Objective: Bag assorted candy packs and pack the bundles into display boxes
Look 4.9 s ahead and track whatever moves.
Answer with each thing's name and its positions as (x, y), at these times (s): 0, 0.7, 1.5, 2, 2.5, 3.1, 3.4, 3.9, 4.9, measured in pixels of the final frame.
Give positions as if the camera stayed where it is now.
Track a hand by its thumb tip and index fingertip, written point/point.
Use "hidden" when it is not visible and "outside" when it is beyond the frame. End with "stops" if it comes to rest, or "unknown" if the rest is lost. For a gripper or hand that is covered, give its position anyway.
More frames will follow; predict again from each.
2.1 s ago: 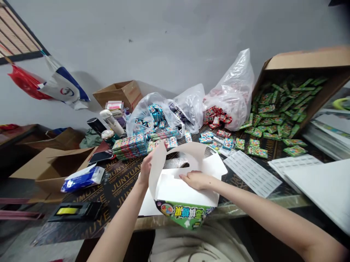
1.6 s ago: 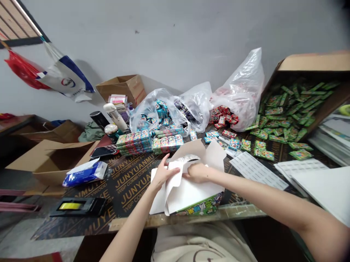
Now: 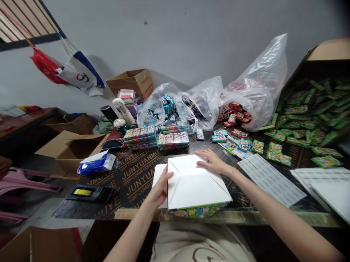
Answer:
green printed candy display box: (196, 186) (206, 177) (220, 165) stops
stack of multicolored candy bundles: (173, 139) (173, 139) (170, 140) (173, 141) (171, 138) (172, 137) (173, 137) (164, 158) (159, 182)

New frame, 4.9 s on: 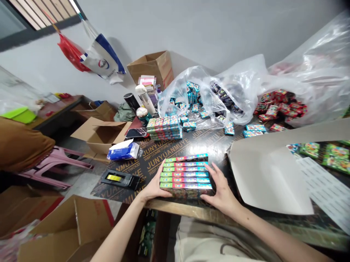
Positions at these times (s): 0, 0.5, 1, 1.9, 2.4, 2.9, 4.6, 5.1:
green printed candy display box: (268, 175) (268, 175) (268, 175) (271, 174) (252, 177) stops
stack of multicolored candy bundles: (185, 175) (185, 182) (193, 178) (275, 191) (296, 213) stops
stack of multicolored candy bundles: (165, 129) (165, 129) (165, 129) (165, 129) (165, 129) (166, 130) (182, 168) (187, 170)
left hand: (173, 195)/(164, 159) (179, 206)/(168, 164) (179, 194)/(171, 158) (222, 170)/(223, 179) unknown
right hand: (204, 193)/(205, 165) (203, 202)/(187, 166) (192, 197)/(180, 163) (260, 201)/(244, 169) (191, 138)/(188, 137) (177, 120)/(180, 130) (197, 182)/(192, 152) (187, 187)/(174, 158)

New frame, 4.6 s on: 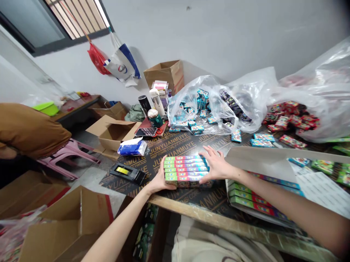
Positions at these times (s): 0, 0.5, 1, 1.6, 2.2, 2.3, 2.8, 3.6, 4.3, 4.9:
green printed candy display box: (265, 189) (265, 189) (265, 189) (266, 177) (265, 189) (265, 189) (265, 189) (230, 158) (235, 176) (229, 163)
stack of multicolored candy bundles: (262, 198) (262, 198) (262, 198) (262, 198) (262, 198) (262, 198) (262, 198) (227, 174) hidden hidden
stack of multicolored candy bundles: (186, 170) (191, 172) (221, 178) (256, 160) (249, 168) (248, 166) (246, 174) (223, 150) hidden hidden
left hand: (176, 189)/(166, 156) (180, 189)/(172, 157) (198, 178)/(192, 144) (240, 215)/(251, 179) (236, 180)/(241, 149) (236, 178)/(240, 150) (239, 174)/(239, 157) (205, 144)/(212, 145) (222, 202)/(227, 170) (212, 181)/(217, 163)
right hand: (201, 183)/(197, 154) (191, 188)/(180, 158) (243, 208)/(235, 149) (258, 177)/(252, 143) (251, 184)/(238, 152) (250, 183)/(236, 152) (251, 174)/(245, 156) (251, 147)/(246, 141) (269, 208)/(273, 209) (256, 193)/(262, 200)

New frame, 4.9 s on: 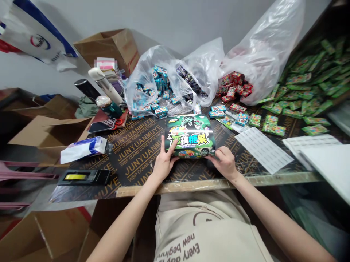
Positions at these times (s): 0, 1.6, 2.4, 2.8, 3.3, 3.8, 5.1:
green printed candy display box: (190, 138) (182, 162) (187, 157) (187, 157) (187, 157) (181, 158) (181, 169)
piece of clear tape: hidden hidden hidden (92, 185) (101, 169) hidden (195, 229)
left hand: (176, 157)/(176, 141) (165, 172)/(151, 164) (96, 184)/(92, 187) (96, 185)/(92, 187) (96, 186)/(86, 189) (184, 195)/(182, 175) (195, 215)/(200, 221)
right hand: (210, 157)/(214, 161) (206, 162)/(207, 150) (80, 184)/(90, 183) (93, 183)/(97, 186) (105, 173)/(111, 174) (200, 214)/(199, 216) (207, 241)/(198, 232)

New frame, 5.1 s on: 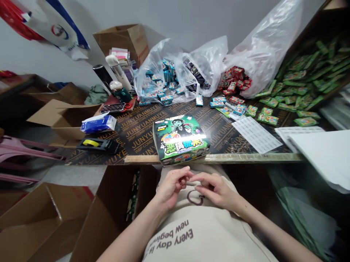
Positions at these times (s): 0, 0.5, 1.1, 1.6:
piece of clear tape: (189, 180) (188, 162) (186, 158) hidden
left hand: (190, 168)/(194, 176) (185, 164)/(188, 162) (181, 161)/(187, 149) (188, 161)/(186, 148)
right hand: (198, 189)/(191, 183) (189, 164)/(188, 170) (186, 158)/(185, 166) (200, 160)/(203, 169)

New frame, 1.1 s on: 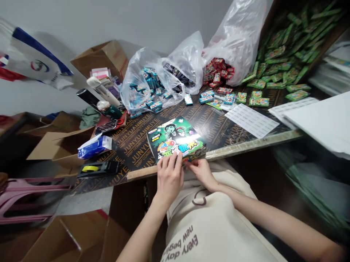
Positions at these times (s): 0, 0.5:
left hand: (181, 167)/(183, 153) (188, 164)/(182, 152)
right hand: (185, 162)/(187, 169) (199, 161)/(205, 168)

